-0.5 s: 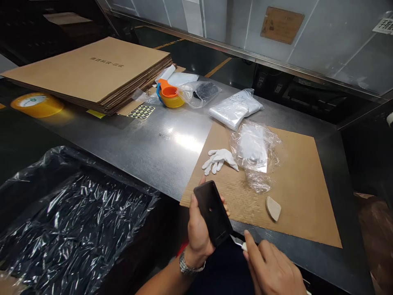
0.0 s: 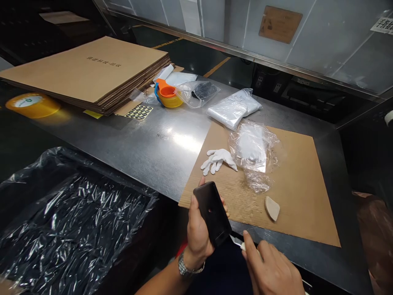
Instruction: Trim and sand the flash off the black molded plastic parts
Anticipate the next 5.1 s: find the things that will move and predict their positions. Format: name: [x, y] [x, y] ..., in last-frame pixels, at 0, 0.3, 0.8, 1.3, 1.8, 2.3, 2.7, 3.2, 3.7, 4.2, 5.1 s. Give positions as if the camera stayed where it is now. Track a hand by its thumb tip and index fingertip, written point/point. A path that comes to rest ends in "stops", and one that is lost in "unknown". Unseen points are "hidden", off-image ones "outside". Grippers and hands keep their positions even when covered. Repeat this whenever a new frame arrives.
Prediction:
black molded plastic part: [212, 213] [214, 213] [216, 214] [220, 213] [232, 225] [236, 241] [235, 235] [234, 235] [234, 234] [238, 204] [240, 206]
trimming knife with pale handle: [261, 257] [261, 256] [260, 255] [245, 283] [251, 247] [263, 226] [269, 219] [259, 233] [305, 215] [304, 220] hidden
left hand: [196, 194]/[203, 180] [199, 192]/[207, 181] [202, 193]/[209, 182] [206, 189]/[215, 179] [228, 196]/[243, 201] [237, 208]/[251, 222] [232, 204]/[247, 213] unknown
right hand: [248, 251]/[246, 232] [249, 251]/[245, 233] [250, 250]/[248, 248] [237, 256]/[235, 287] [228, 251]/[238, 252] [242, 224]/[245, 216] [250, 212]/[248, 213] [242, 228]/[246, 213] [301, 205]/[301, 200] [270, 179]/[266, 177] [257, 157]/[257, 154]

